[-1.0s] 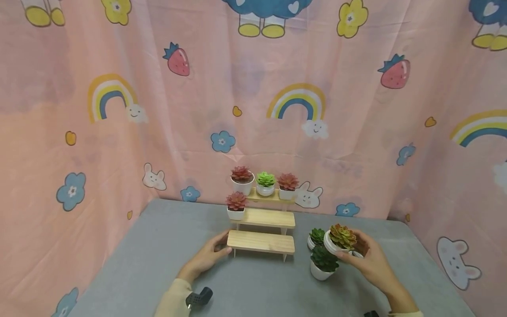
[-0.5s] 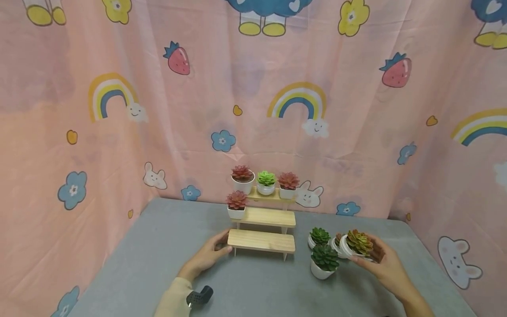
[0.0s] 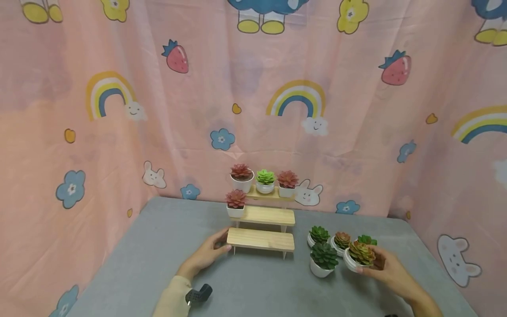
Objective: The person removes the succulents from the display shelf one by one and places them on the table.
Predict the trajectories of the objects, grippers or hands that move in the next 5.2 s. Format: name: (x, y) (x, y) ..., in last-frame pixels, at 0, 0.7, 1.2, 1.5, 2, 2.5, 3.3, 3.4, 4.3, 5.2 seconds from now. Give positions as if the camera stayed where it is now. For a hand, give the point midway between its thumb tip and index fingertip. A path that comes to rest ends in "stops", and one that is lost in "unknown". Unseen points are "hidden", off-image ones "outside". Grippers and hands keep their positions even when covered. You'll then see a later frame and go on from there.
yellow-orange succulent in round white pot: (360, 257) (355, 268) stops
right hand: (364, 254) (360, 265) (358, 264) (357, 265) (356, 265) (358, 262) (364, 248) (363, 247) (311, 217) (256, 205)

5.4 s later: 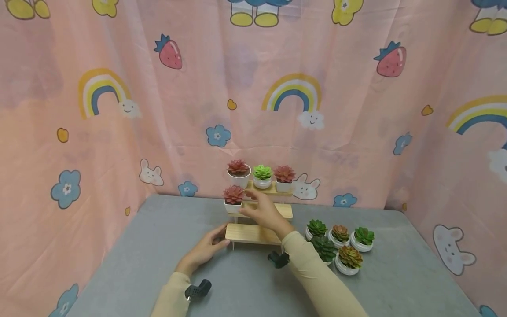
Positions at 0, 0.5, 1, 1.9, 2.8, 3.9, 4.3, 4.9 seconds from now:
red succulent in angular white pot: (234, 199) (234, 200) (234, 204) (271, 219) (340, 225) (382, 254) (380, 260) (377, 261)
right hand: (248, 198) (245, 198) (246, 202) (282, 217) (351, 222) (394, 250) (386, 257) (388, 257)

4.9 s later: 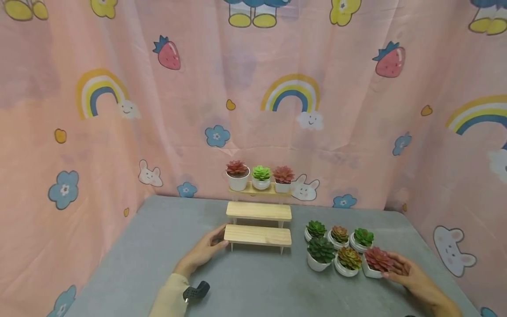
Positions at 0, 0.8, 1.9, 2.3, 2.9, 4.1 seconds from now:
right hand: (388, 259) (386, 261) (392, 244) (376, 233) (335, 204) (292, 180)

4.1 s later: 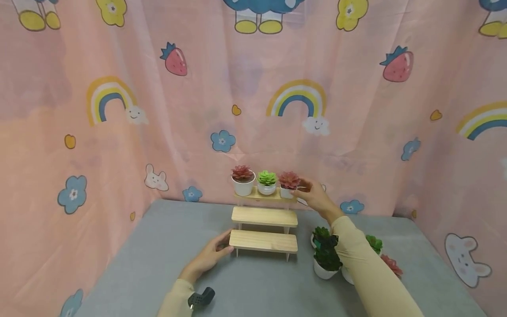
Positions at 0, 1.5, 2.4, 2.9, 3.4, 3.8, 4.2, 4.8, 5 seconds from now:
red succulent in square white pot: (288, 184) (305, 201) (320, 235) (326, 252) (329, 266) (333, 279) (334, 290) (335, 294) (335, 295)
right hand: (297, 184) (312, 202) (329, 233) (335, 248) (340, 260) (343, 274) (346, 285) (344, 291) (341, 291)

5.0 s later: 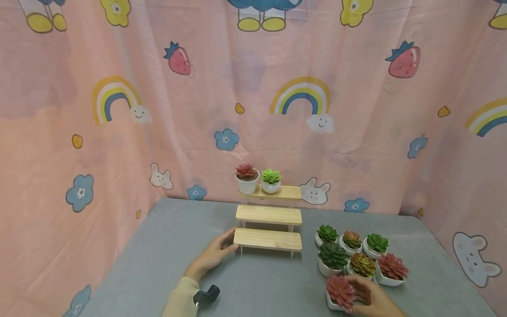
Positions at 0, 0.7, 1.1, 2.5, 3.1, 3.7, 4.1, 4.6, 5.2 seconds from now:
lime-green succulent in round white pot: (271, 181) (271, 181) (271, 181) (271, 181) (271, 181) (271, 182) (279, 182) (290, 186) (307, 196)
right hand: (346, 289) (361, 275) (357, 252) (293, 185) (281, 178) (276, 181) (285, 180) (296, 185) (314, 195)

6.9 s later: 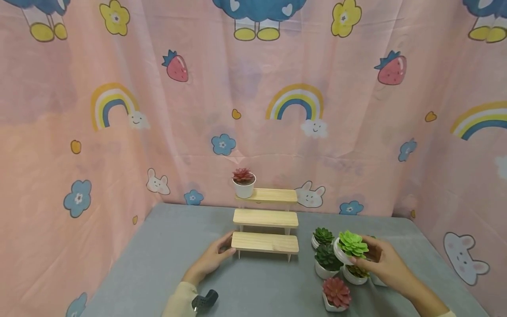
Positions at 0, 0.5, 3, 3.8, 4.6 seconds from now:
lime-green succulent in round white pot: (351, 247) (364, 262) (370, 300) stops
right hand: (354, 243) (370, 258) (384, 286) (358, 238) (308, 211)

